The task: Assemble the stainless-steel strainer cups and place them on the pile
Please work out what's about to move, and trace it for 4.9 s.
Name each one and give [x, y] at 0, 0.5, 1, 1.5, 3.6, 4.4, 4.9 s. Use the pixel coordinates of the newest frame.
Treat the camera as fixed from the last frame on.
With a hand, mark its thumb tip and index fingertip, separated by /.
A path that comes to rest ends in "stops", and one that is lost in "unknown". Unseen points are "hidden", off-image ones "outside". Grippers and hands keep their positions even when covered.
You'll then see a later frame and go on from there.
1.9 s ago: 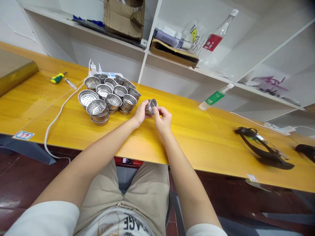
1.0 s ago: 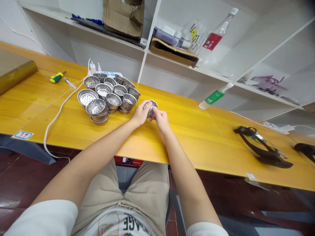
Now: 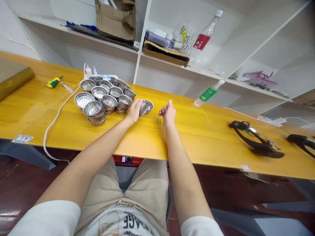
left hand: [142, 97]/[145, 104] [146, 101]/[145, 105] stops
right hand: [168, 98]/[165, 111] [161, 109]/[159, 109] [158, 114]/[158, 115] [156, 117]/[158, 118] unknown

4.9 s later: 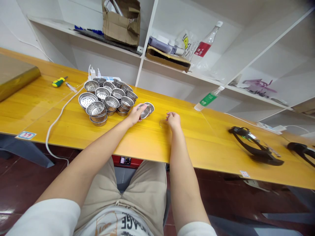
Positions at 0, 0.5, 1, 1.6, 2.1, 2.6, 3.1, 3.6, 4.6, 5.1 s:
right hand: [170, 114]/[166, 115] [171, 113]/[170, 114] [169, 109]/[173, 115] [168, 107]/[174, 115] [167, 108]/[170, 115] [168, 110]/[170, 116] [165, 117]/[164, 119] [160, 123]/[160, 124] [158, 120]/[160, 123] [160, 117]/[160, 117]

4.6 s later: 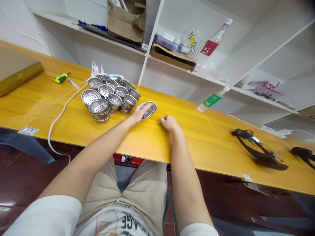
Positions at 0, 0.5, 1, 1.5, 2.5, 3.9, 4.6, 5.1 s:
thin wire strainer handle: hidden hidden [162, 122] [163, 123] [165, 124] [167, 123] [165, 114] [163, 118]
right hand: [161, 119]/[162, 122] [163, 116]/[162, 117] [163, 118]/[164, 118] [164, 118]/[165, 120] [173, 108]/[173, 115] [173, 113]/[173, 114] [164, 114]/[164, 113] unknown

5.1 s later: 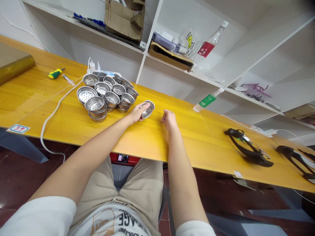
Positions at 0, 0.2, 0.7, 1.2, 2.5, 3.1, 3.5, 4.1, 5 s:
perforated steel strainer cup: [146, 110] [151, 119] [153, 123] [151, 116] [147, 111] [149, 115] stops
left hand: [152, 103]/[150, 108] [157, 109]/[155, 117] [159, 115]/[157, 124] [153, 104]/[158, 113] [150, 99]/[151, 108] [155, 108]/[152, 115] stops

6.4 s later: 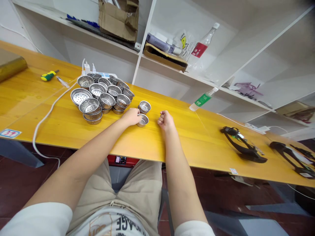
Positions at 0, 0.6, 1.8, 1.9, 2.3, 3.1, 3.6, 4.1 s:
perforated steel strainer cup: [142, 121] [141, 118] [141, 118] [142, 118] [142, 118] [143, 122] [148, 116] [147, 114]
thin wire strainer handle: [159, 120] [160, 113] [151, 117] [151, 117] [153, 117] [154, 119] [149, 111] [150, 114]
left hand: [140, 117]/[140, 117] [138, 114]/[140, 112] [140, 114]/[140, 113] [140, 114]/[140, 113] [140, 114]/[140, 114] [141, 118]/[141, 118] [145, 110]/[143, 110] [150, 105]/[149, 111]
right hand: [161, 111]/[163, 113] [162, 111]/[161, 113] [151, 116]/[149, 117] [151, 116]/[149, 118] [156, 112]/[154, 115] [164, 108]/[161, 113] [147, 114]/[153, 116] [148, 113]/[153, 115]

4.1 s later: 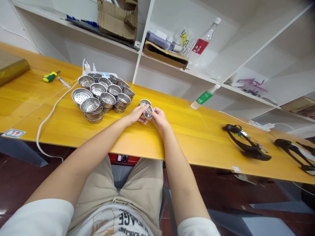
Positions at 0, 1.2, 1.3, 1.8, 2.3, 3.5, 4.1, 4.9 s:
thin wire strainer handle: [151, 112] [153, 112] [154, 113] [153, 116] [155, 117] [149, 115] stops
left hand: [150, 104]/[150, 110] [149, 103]/[149, 112] [149, 104]/[149, 112] [149, 104]/[149, 110] [149, 105]/[148, 110] [148, 102]/[147, 116] stops
right hand: [148, 112]/[154, 114] [152, 106]/[155, 113] [153, 106]/[155, 112] [151, 109]/[153, 112] [159, 103]/[159, 110] [150, 106]/[150, 115] [148, 107]/[150, 117] [149, 105]/[148, 115]

